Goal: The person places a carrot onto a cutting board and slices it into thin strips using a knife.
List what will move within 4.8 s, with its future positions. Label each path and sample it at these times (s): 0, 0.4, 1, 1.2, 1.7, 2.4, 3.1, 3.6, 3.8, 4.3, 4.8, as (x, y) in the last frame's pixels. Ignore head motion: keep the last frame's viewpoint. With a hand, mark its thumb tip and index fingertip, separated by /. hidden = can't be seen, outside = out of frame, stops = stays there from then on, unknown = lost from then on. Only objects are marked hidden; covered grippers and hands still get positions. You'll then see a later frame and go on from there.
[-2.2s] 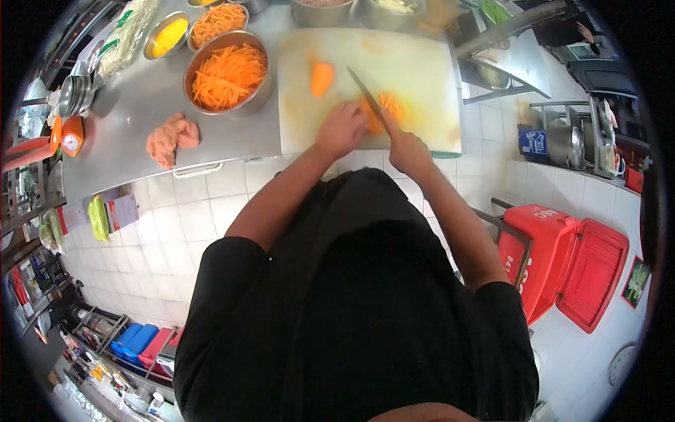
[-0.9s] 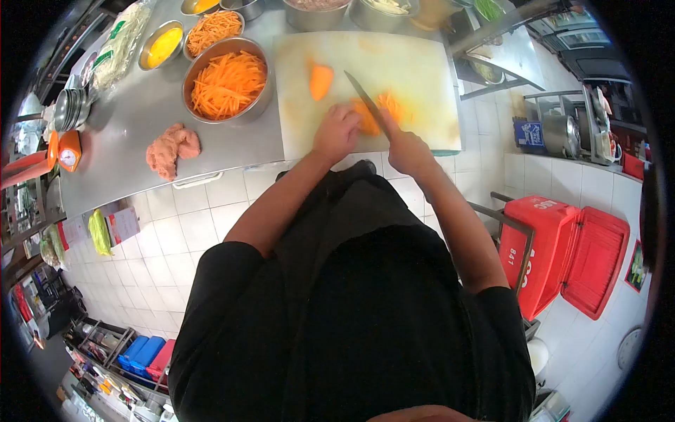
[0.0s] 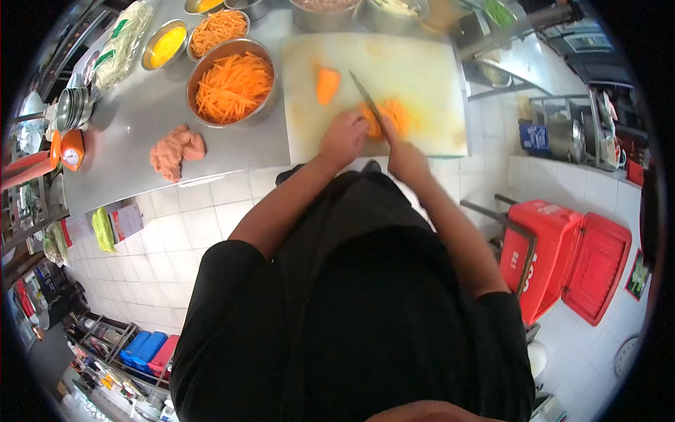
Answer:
chef's knife with dark handle: (371, 104) (373, 105) (366, 104) (373, 113) (363, 103) (360, 105) (360, 109) (359, 110) (364, 116) (359, 114) (358, 117)
left hand: (363, 130)/(366, 123) (364, 137)/(367, 130) (364, 131)/(367, 123) (365, 132)/(367, 125) (363, 131)/(365, 125) (354, 131)/(358, 128) (355, 133)/(360, 127) (350, 132)/(355, 126) (350, 133)/(355, 128) (351, 130)/(356, 124) (348, 127)/(354, 123)
right hand: (398, 155)/(387, 118) (402, 150)/(391, 113) (391, 155)/(383, 117) (398, 157)/(388, 116) (388, 155)/(380, 118) (385, 153)/(377, 116) (381, 159)/(376, 121) (381, 160)/(375, 122) (387, 159)/(377, 120) (378, 163)/(373, 125) (377, 161)/(373, 122)

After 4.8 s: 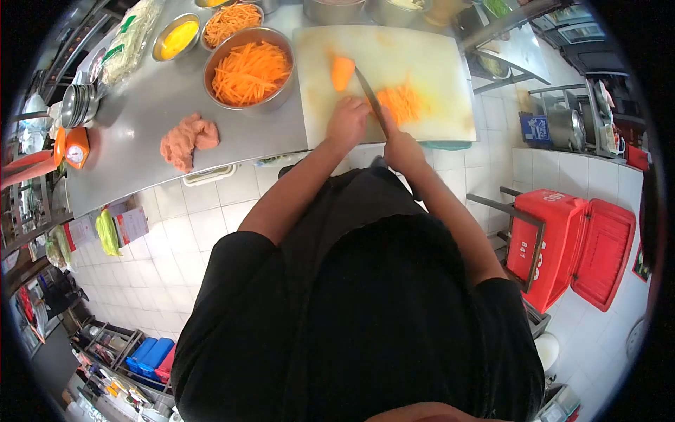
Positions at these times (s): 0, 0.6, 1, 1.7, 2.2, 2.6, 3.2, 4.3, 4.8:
chef's knife with dark handle: (373, 101) (376, 104) (370, 97) (372, 101) (396, 87) (399, 94) (456, 132) (435, 78) (435, 79)
left hand: (364, 111)/(370, 107) (364, 115)/(369, 110) (366, 113)/(370, 108) (364, 117)/(369, 111) (378, 116)/(381, 110) (406, 127)/(415, 110) (418, 129)/(426, 108) (366, 103)/(355, 83) (342, 106)/(334, 90)
right hand: (393, 143)/(388, 106) (397, 149)/(390, 109) (391, 145)/(387, 108) (389, 144)/(386, 109) (418, 136)/(422, 102) (437, 133)/(443, 109) (497, 155)/(495, 136) (454, 112)/(458, 99) (377, 105)/(390, 84)

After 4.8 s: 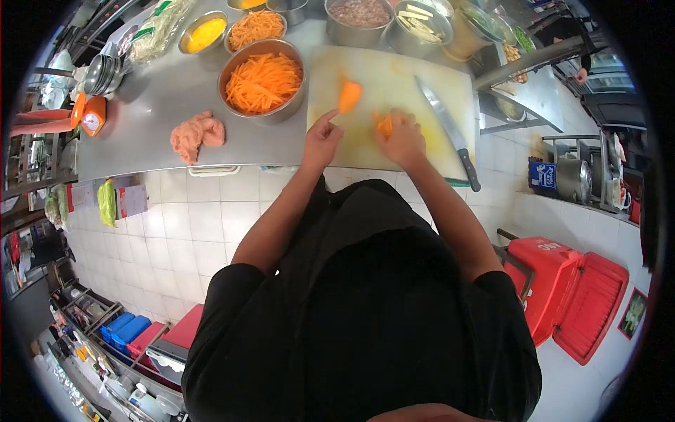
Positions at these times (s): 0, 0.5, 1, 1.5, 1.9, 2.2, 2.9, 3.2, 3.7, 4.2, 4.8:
chef's knife with dark handle: (444, 117) (444, 117) (444, 117) (444, 117) (444, 117) (444, 117) (434, 138) (417, 149) (408, 144) (375, 141) (287, 51)
large bunch of carrot strips: (390, 127) (427, 121) (328, 40) (265, 71) hidden hidden hidden hidden hidden hidden hidden
small bunch of carrot strips: hidden (399, 130) (399, 130) (399, 130) (399, 130) (399, 130) (399, 130) (399, 130) (398, 134) (384, 121) (259, 76)
left hand: (343, 129)/(338, 113) (323, 135)/(321, 118) (301, 129)/(297, 112) (253, 138)/(247, 121) (223, 83)/(216, 70) (231, 71)/(232, 58) (361, 117)/(365, 96) (383, 132)/(387, 110) (401, 130)/(404, 111) (393, 119)/(396, 112) (252, 66)/(252, 58)
right hand: (378, 133)/(394, 114) (416, 120)/(419, 116) (301, 37)/(301, 22) (256, 71)/(256, 52) (245, 54)/(250, 48) (276, 69)/(279, 68) (442, 191)/(446, 173) (422, 200)/(431, 181) (400, 188)/(413, 170) (369, 169)/(383, 149) (298, 114)/(305, 83)

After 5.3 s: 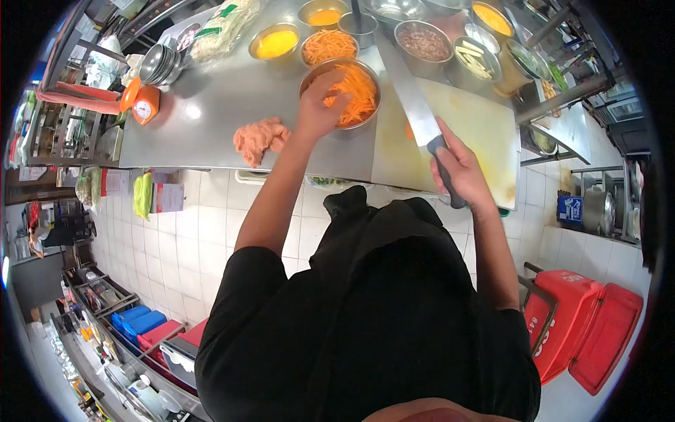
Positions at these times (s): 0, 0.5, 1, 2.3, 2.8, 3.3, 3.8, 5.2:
chef's knife with dark handle: (408, 92) (393, 143) (403, 134) (479, 180) (470, 160) (471, 171) (454, 155) (446, 152)
carrot chunk: (409, 129) (409, 129) (409, 129) (414, 123) (399, 118) (410, 144) (416, 145) (421, 146)
left hand: (347, 95)/(344, 74) (326, 86)/(320, 58) (304, 73)/(317, 54) (418, 118)/(419, 109) (401, 115)/(396, 111) (417, 142)/(409, 133) (416, 144)/(413, 133) (417, 145)/(417, 135)
right hand: (438, 150)/(434, 120) (438, 190)/(424, 162) (446, 188)/(430, 156) (478, 221)/(477, 213) (469, 188)/(464, 169) (483, 202)/(480, 196) (469, 192)/(468, 187) (465, 188)/(464, 183)

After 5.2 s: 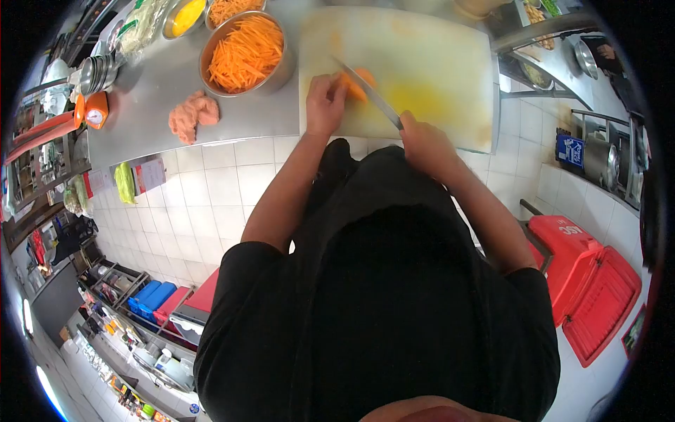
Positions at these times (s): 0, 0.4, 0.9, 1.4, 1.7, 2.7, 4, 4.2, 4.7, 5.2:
chef's knife with dark handle: (371, 94) (358, 84) (369, 95) (353, 84) (360, 84) (368, 96) (354, 90) (354, 89) (366, 94) (362, 95)
right hand: (409, 134)/(408, 127) (389, 124)/(389, 118) (404, 136)/(405, 129) (385, 127)/(385, 116) (387, 123)/(389, 115) (402, 133)/(404, 127) (387, 129)/(388, 121) (388, 130)/(387, 122) (396, 132)/(400, 128) (397, 131)/(400, 125)

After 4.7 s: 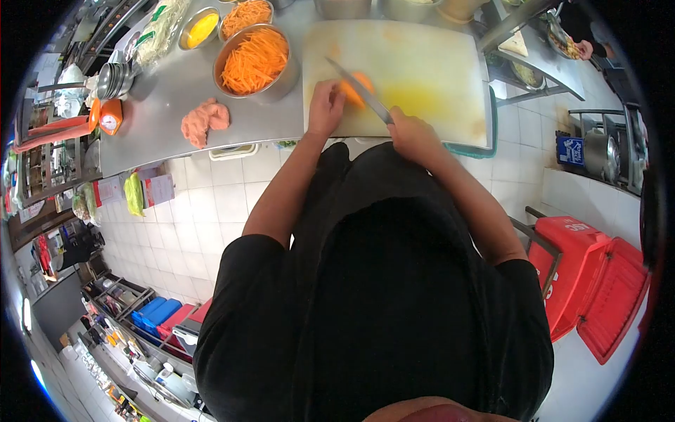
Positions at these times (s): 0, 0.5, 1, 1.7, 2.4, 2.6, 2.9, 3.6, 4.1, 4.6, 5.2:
chef's knife with dark handle: (363, 92) (360, 93) (348, 90) (362, 104) (358, 96) (357, 96) (355, 96) (349, 95) (351, 92) (354, 93) (357, 93)
right hand: (392, 125)/(396, 121) (393, 123)/(395, 119) (377, 125)/(378, 118) (389, 139)/(393, 133) (390, 129)/(393, 124) (392, 128)/(393, 125) (390, 127)/(391, 122) (375, 127)/(379, 122) (381, 128)/(384, 121) (386, 127)/(388, 122) (386, 125)/(391, 120)

